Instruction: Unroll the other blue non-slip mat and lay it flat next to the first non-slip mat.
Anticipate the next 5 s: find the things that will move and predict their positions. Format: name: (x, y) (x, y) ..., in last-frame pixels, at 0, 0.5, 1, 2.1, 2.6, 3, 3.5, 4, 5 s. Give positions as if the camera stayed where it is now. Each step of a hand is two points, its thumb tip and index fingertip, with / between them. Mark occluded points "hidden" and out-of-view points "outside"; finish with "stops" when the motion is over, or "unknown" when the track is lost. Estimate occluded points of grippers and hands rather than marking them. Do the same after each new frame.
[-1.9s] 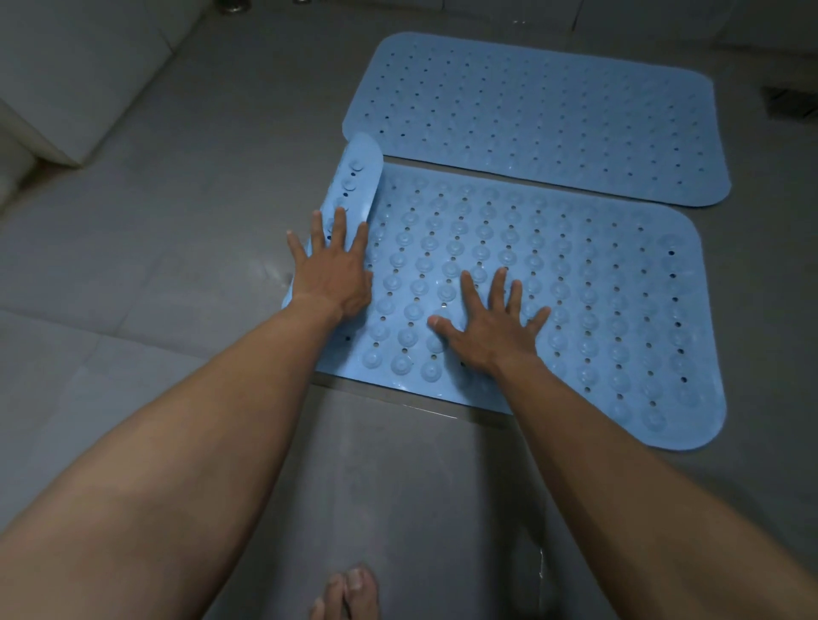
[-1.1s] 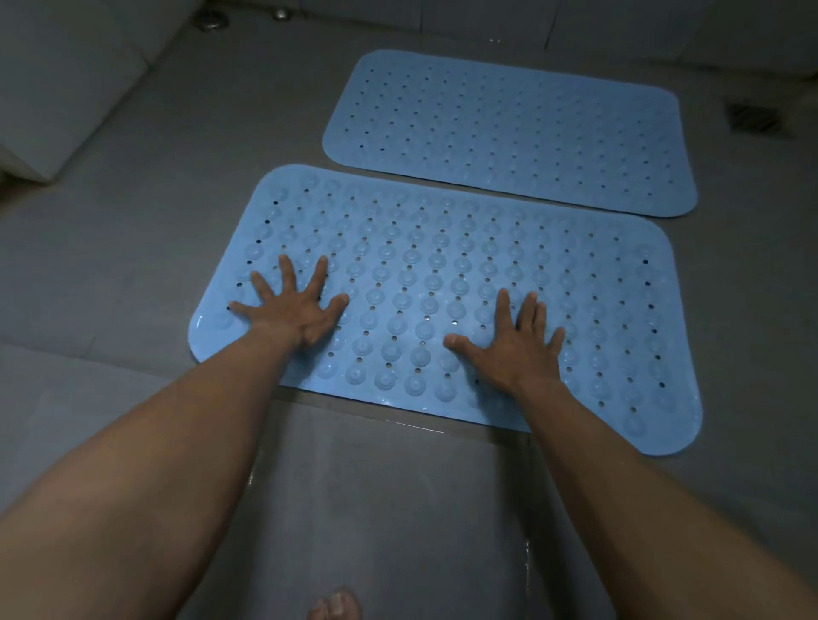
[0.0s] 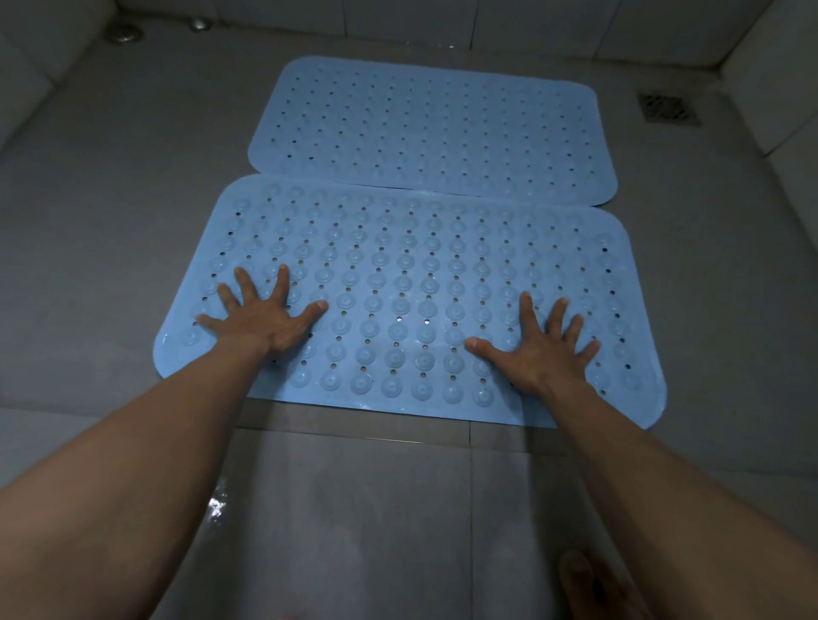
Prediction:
left hand: (327, 302)/(282, 267) (328, 304)/(284, 267) (309, 273)/(265, 241) (298, 209)/(272, 180) (302, 188)/(271, 177) (316, 203)/(295, 183) (319, 201)/(295, 181) (434, 212)/(415, 184) (500, 228)/(458, 198)
right hand: (468, 340)/(528, 292) (474, 342)/(530, 298) (456, 303)/(511, 268) (348, 217)/(377, 185) (349, 206)/(361, 181) (352, 207)/(364, 185) (361, 210)/(366, 188) (499, 214)/(523, 191) (537, 236)/(574, 211)

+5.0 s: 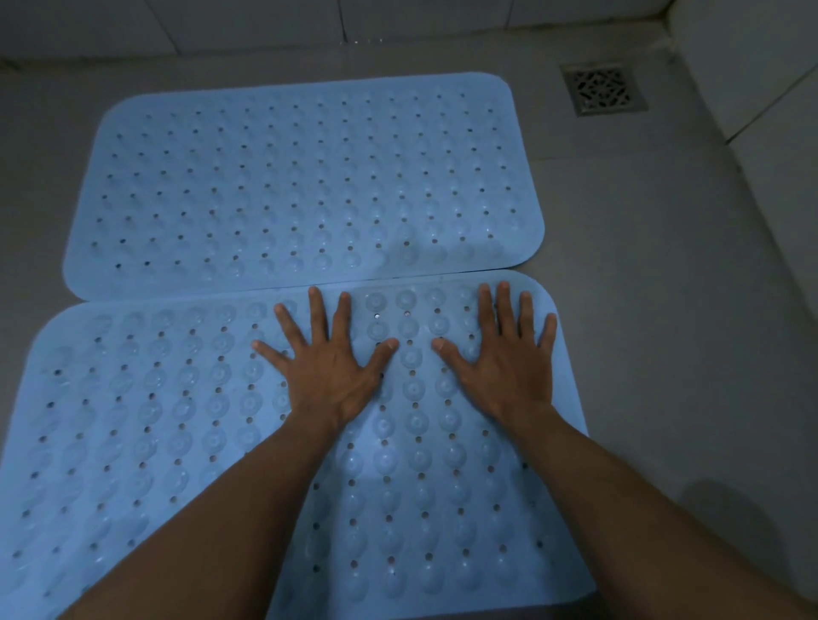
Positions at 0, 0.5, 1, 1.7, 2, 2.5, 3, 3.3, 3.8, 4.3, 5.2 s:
left hand: (392, 338)/(340, 293) (386, 339)/(340, 293) (215, 443)/(184, 392) (101, 516)/(64, 461) (118, 521)/(63, 459) (123, 554)/(55, 464) (133, 573)/(58, 463) (158, 458)/(111, 425) (424, 495)/(369, 420) (431, 497)/(379, 423) (419, 484)/(377, 411)
right hand: (442, 337)/(489, 285) (439, 340)/(462, 289) (286, 434)/(319, 374) (147, 535)/(212, 443) (141, 541)/(207, 444) (126, 568)/(204, 450) (151, 586)/(199, 459) (257, 499)/(275, 436) (456, 490)/(502, 418) (456, 493)/(491, 422) (453, 484)/(488, 406)

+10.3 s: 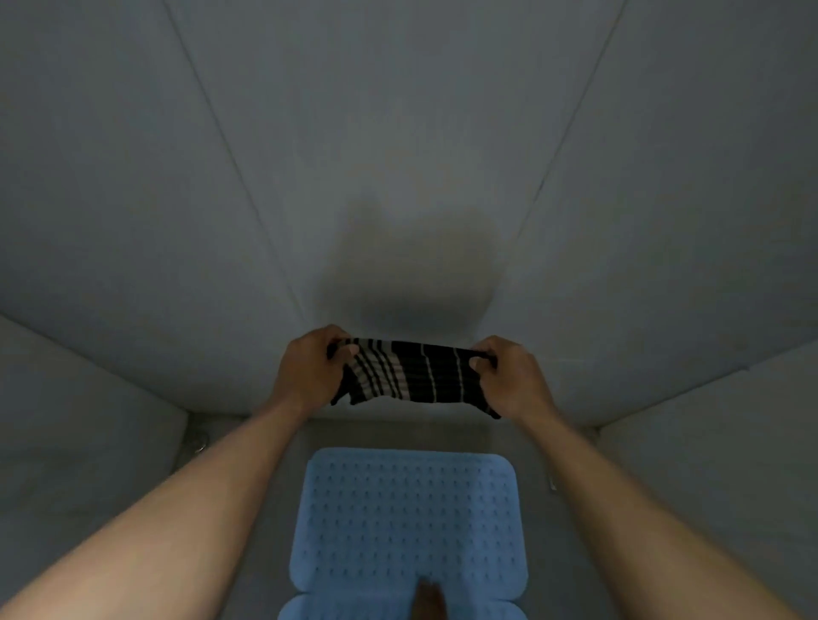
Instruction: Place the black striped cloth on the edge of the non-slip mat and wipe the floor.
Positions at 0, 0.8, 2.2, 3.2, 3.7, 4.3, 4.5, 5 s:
black striped cloth: (414, 373) (363, 440) (364, 433) (419, 435) (446, 437) (481, 439) (481, 439) (502, 449)
left hand: (351, 342)/(350, 346) (331, 426)/(329, 428) (356, 438)/(347, 420) (418, 441)/(405, 423) (448, 442)/(434, 424) (484, 445)/(470, 426) (483, 444)/(469, 425) (501, 449)/(495, 430)
right hand: (478, 358)/(469, 355) (386, 430)/(385, 431) (371, 442)/(377, 424) (430, 442)/(437, 423) (461, 443)/(469, 424) (496, 448)/(506, 430) (495, 449)/(506, 431) (512, 460)/(527, 449)

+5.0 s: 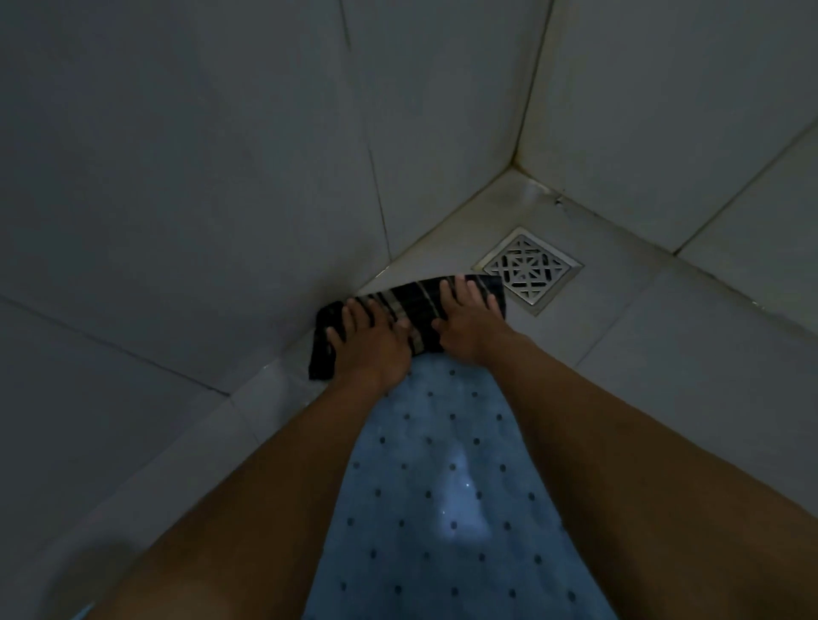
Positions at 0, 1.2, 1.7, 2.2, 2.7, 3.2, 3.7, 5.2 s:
black striped cloth: (409, 320) (563, 338) (594, 339) (593, 339) (591, 340) (657, 368) (736, 418) outside
left hand: (400, 318)/(367, 298) (562, 340)/(533, 293) (599, 346)/(547, 312) (603, 343)/(548, 311) (599, 343)/(546, 310) (671, 372)/(603, 345) (755, 425)/(676, 402) outside
right hand: (435, 319)/(445, 278) (607, 356)/(629, 315) (640, 341)/(637, 295) (641, 342)/(634, 292) (635, 341)/(635, 290) (699, 360)/(677, 312) (778, 404)/(736, 358) outside

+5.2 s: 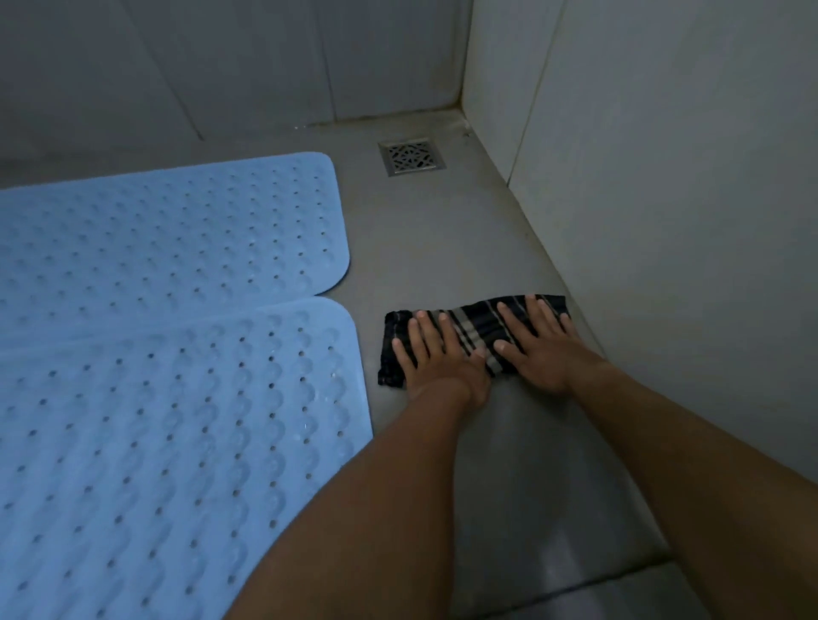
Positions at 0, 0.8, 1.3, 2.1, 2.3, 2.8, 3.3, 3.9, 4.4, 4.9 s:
black striped cloth: (476, 339) (517, 498) (517, 500) outside outside outside outside outside outside outside
left hand: (479, 345)/(440, 312) (523, 521)/(466, 457) (480, 528)/(475, 495) outside outside/(491, 575) outside/(443, 617) outside outside outside outside
right hand: (497, 342)/(502, 302) (562, 548)/(555, 456) (586, 519)/(556, 459) outside/(571, 581) (550, 603)/(551, 539) outside/(501, 594) outside outside outside outside

